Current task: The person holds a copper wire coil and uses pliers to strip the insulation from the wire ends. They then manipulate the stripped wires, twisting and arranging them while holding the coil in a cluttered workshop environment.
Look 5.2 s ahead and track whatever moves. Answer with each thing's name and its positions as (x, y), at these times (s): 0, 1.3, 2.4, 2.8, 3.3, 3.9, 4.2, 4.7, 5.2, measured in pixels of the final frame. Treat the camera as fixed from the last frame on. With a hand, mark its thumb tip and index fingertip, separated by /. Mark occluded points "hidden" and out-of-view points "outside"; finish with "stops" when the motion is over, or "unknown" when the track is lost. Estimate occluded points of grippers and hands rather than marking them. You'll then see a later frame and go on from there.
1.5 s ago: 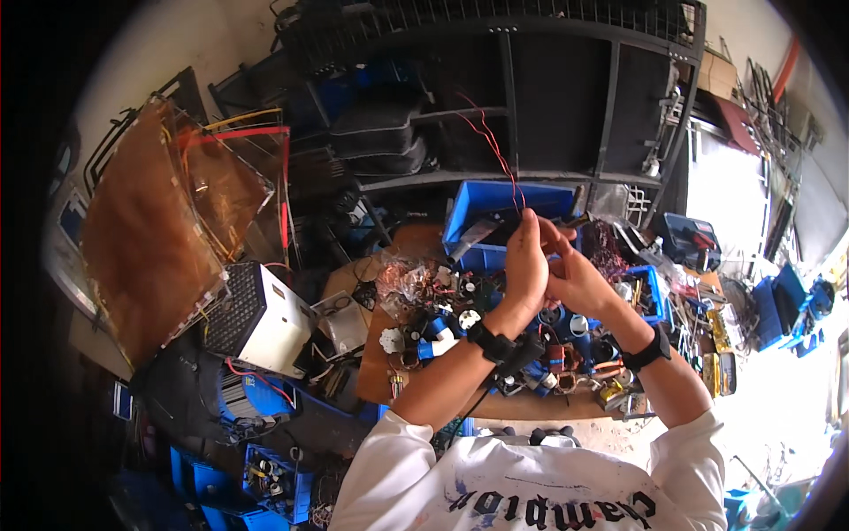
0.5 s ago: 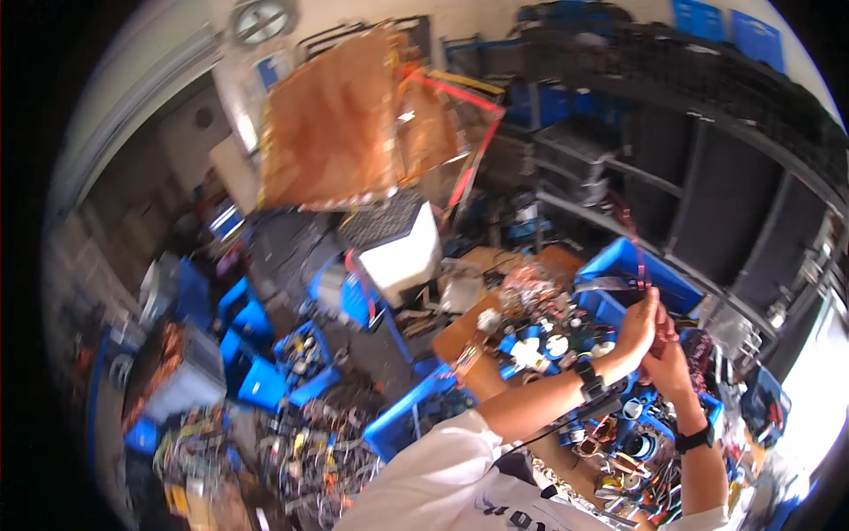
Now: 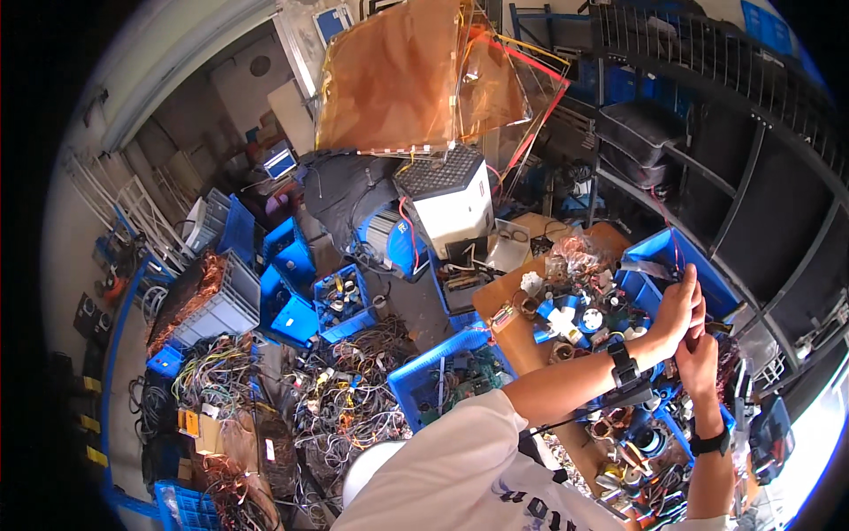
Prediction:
loose red copper wire strands: (677, 246) (688, 339) (712, 321) (707, 320) (692, 339) (687, 345) (688, 345) (685, 345) (722, 326)
left hand: (687, 262)/(690, 304) (701, 339)/(688, 315) (721, 282)/(714, 277) (713, 290)/(714, 288) (682, 350)/(678, 340) (678, 353)/(668, 347) (679, 338)/(683, 330) (682, 348)/(668, 343) (708, 324)/(706, 317)
right hand: (680, 338)/(684, 345) (681, 360)/(686, 378) (697, 330)/(717, 306) (690, 339)/(700, 319) (691, 354)/(700, 343) (687, 356)/(693, 350) (692, 358)/(694, 347) (691, 361)/(692, 351) (710, 355)/(716, 350)

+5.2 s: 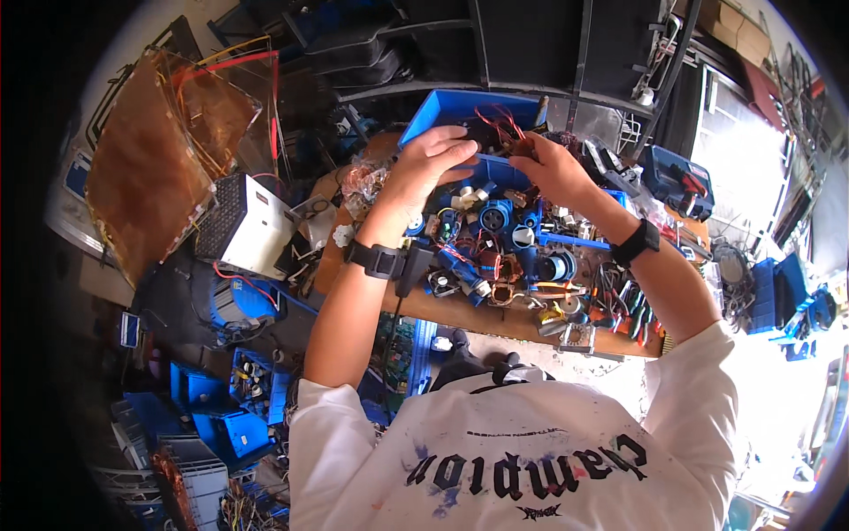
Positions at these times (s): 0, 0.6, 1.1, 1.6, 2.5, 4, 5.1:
loose red copper wire strands: (504, 130) (487, 175) (501, 197) (495, 175) (485, 174) (443, 194) (478, 177)
left hand: (470, 141)/(472, 136) (432, 92)/(463, 142) (458, 85)/(471, 135) (447, 85)/(455, 139) (440, 97)/(437, 134) (405, 138)/(413, 170) (458, 116)/(460, 144)
right hand: (512, 163)/(518, 154) (481, 197)/(485, 194) (501, 198)/(493, 203) (487, 202)/(488, 198) (472, 200)/(482, 203) (439, 199)/(451, 206) (472, 195)/(479, 195)

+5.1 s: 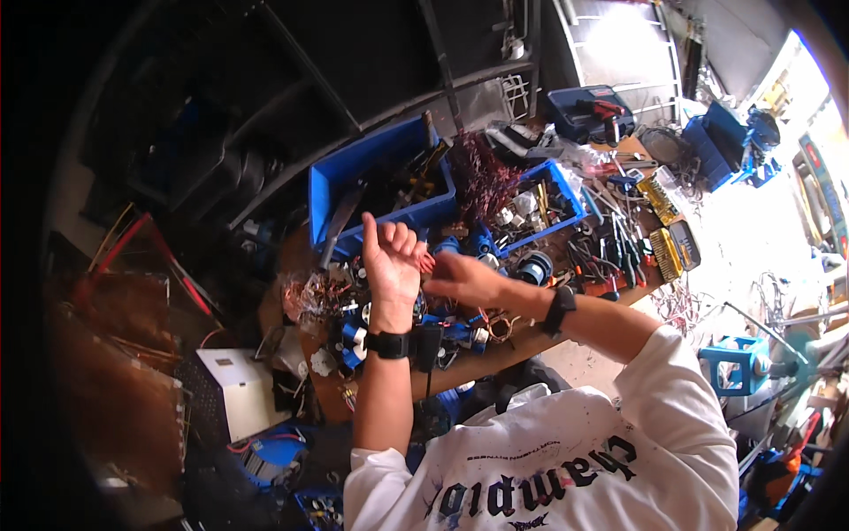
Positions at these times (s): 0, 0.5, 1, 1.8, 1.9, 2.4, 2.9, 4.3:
loose red copper wire strands: (426, 263) (482, 185) (485, 170) hidden hidden hidden hidden hidden
toroidal copper wire coil: (478, 309) (478, 309) (478, 309) (478, 309) (478, 309) (479, 302) (482, 306) (377, 387)
left hand: (366, 212)/(387, 242) (381, 246)/(398, 244) (365, 410)/(373, 409) (424, 357)/(407, 349) (437, 342)/(418, 332) (415, 364)/(413, 360) (383, 401)/(385, 399) (364, 419)/(381, 353)
right hand: (431, 283)/(434, 273) (500, 203)/(495, 204) (503, 169)/(505, 168) (523, 202)/(519, 199) (523, 223)/(519, 220) (469, 314)/(488, 297) (475, 306)/(489, 295) (398, 362)/(384, 364)

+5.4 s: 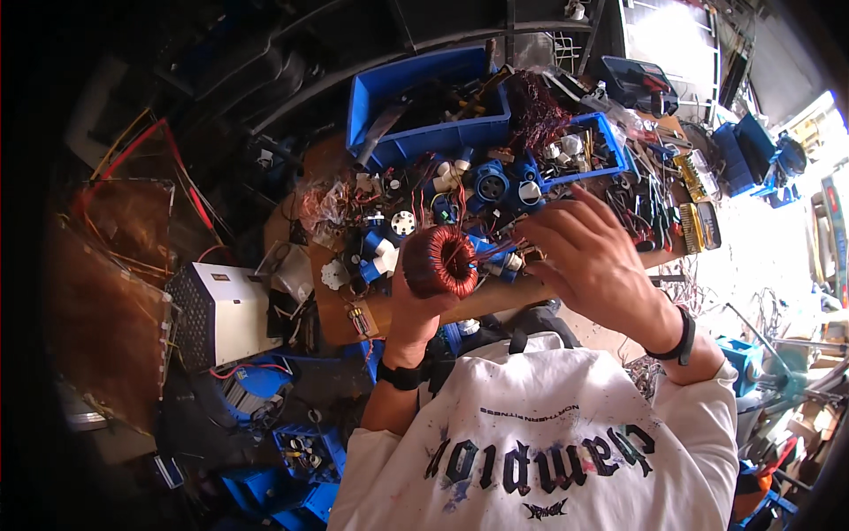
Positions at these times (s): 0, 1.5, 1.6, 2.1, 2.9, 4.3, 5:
toroidal copper wire coil: (440, 263) (437, 308) (436, 308) (444, 299) (445, 281) (410, 251) (406, 258)
left hand: (459, 304)/(440, 228) (488, 368)/(407, 250) (489, 368)/(407, 251) (498, 350)/(426, 240) (490, 339)/(420, 219) (402, 296)/(416, 209) (432, 282)/(400, 215)
right hand: (540, 265)/(531, 235) (482, 269)/(481, 260) (482, 268)/(479, 260) (481, 255)/(476, 248) (498, 236)/(485, 238) (487, 227)/(497, 209) (454, 277)/(455, 255)

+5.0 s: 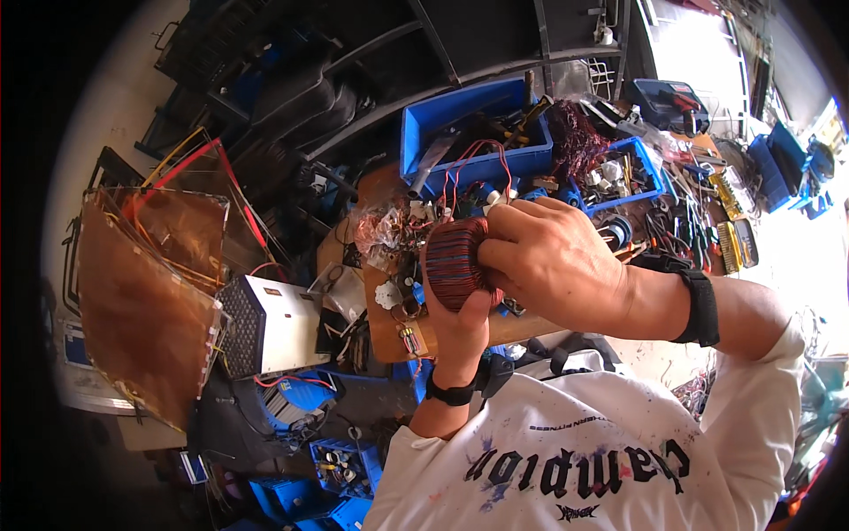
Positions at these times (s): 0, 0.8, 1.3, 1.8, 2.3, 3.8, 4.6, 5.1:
toroidal copper wire coil: (462, 265) (463, 268) (472, 256) (464, 256) (438, 260) (578, 263) (630, 249) (644, 244)
left hand: (483, 288)/(456, 233) (453, 285)/(472, 232) (474, 270)/(482, 222) (428, 277)/(476, 219) (374, 289)/(443, 212) (588, 339)/(533, 212) (676, 300)/(571, 199) (688, 301)/(594, 196)
right hand: (501, 283)/(503, 265) (497, 271)/(493, 258) (502, 262)/(507, 248) (528, 238)/(531, 226) (559, 188)/(562, 204) (565, 150)/(565, 155) (592, 148)/(584, 156) (598, 147)/(585, 151)

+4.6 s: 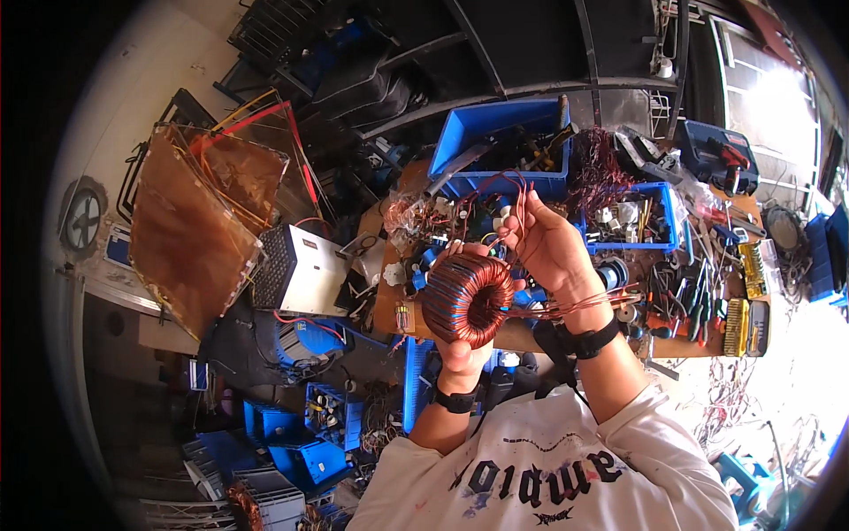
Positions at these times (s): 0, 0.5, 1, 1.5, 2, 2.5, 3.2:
toroidal copper wire coil: (468, 299) (478, 299) (445, 266) (444, 272) (451, 271) (459, 278) (503, 291)
left hand: (457, 353)/(457, 242) (465, 359)/(475, 245) (444, 298)/(440, 227) (436, 310)/(438, 227) (446, 305)/(449, 228) (489, 317)/(438, 230) (524, 322)/(488, 240)
right hand: (535, 193)/(520, 201) (542, 193)/(522, 196) (653, 229)/(659, 219) (508, 282)/(517, 272) (512, 280)/(516, 276) (508, 219)/(505, 200) (520, 251)/(527, 234)

